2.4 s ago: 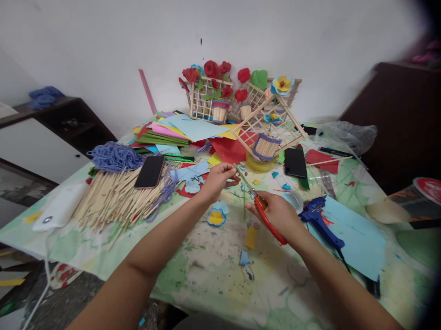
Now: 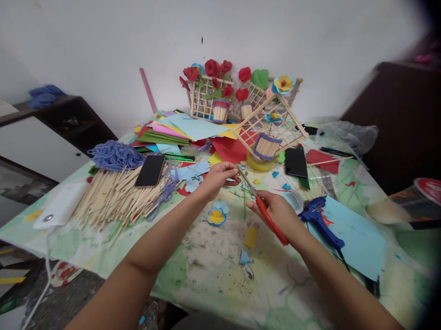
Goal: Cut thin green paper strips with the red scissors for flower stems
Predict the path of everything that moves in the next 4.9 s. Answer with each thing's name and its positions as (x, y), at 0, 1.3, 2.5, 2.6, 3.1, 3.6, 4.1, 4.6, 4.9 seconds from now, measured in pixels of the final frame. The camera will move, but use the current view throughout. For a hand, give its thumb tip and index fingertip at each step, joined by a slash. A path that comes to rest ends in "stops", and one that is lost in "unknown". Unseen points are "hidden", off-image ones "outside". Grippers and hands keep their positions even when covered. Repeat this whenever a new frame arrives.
red-handled scissors: (261, 204) (261, 202) (270, 188) (272, 187) (263, 199) stops
thin green paper strip: (240, 173) (242, 176) (244, 181) stops
right hand: (250, 204)/(256, 208) (249, 200)/(258, 207) (262, 187)/(269, 176) (262, 186)/(266, 172) (255, 204)/(258, 178) (254, 203)/(257, 181) (255, 201)/(257, 179) (253, 202)/(256, 180) (254, 202)/(254, 184)

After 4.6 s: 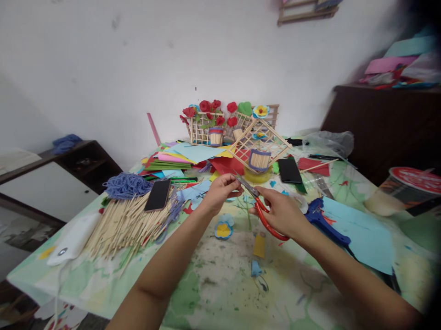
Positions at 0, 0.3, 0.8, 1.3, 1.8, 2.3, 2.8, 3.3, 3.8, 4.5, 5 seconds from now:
red-handled scissors: (259, 202) (259, 201) (263, 198) (269, 197) (271, 202) stops
thin green paper strip: (243, 188) (242, 188) (245, 189) (241, 187) (252, 196) (255, 199) (255, 198) (244, 194) (244, 189) (255, 208) (261, 197)
left hand: (244, 181)/(240, 184) (244, 182)/(239, 185) (242, 180)/(239, 183) (240, 180)/(235, 182) (250, 189)/(246, 191) (255, 191)/(251, 193) (256, 192)/(253, 197) (235, 174)/(232, 178) (229, 172)/(226, 174) (258, 202)/(256, 204) (257, 200)/(257, 201)
right hand: (253, 207)/(253, 188) (254, 207)/(251, 192) (256, 200)/(257, 192) (272, 201)/(274, 196) (255, 197)/(253, 204) (255, 203)/(255, 209) (254, 203)/(255, 209) (251, 206)/(252, 212) (257, 201)/(258, 206) (272, 195)/(273, 200) (270, 191)/(271, 195)

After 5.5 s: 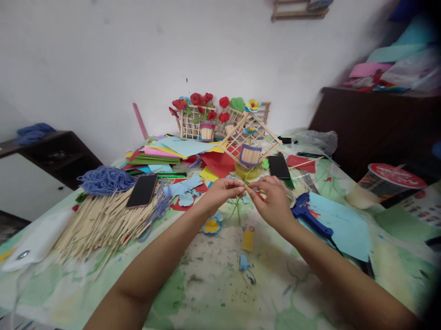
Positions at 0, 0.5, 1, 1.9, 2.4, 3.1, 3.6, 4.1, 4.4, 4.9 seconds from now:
red-handled scissors: (260, 192) (260, 192) (260, 192) (260, 192) (259, 193) (262, 189) (250, 176) (247, 182) stops
thin green paper strip: (246, 187) (246, 190) (242, 198) (247, 193) (230, 175) (225, 169) (222, 166) stops
left hand: (247, 190)/(246, 192) (247, 186)/(247, 189) (244, 182)/(240, 186) (250, 194)/(247, 193) (236, 176)/(232, 179) (232, 173)/(227, 174) (227, 169)/(221, 169) (227, 169)/(225, 172) stops
right hand: (250, 189)/(248, 189) (249, 192)/(250, 198) (246, 199)/(244, 202) (244, 196)/(248, 202) (265, 194)/(272, 194) (276, 197)/(274, 190) (251, 194)/(250, 178) (249, 200)/(250, 189) (248, 198)/(250, 187) (246, 202)/(249, 187)

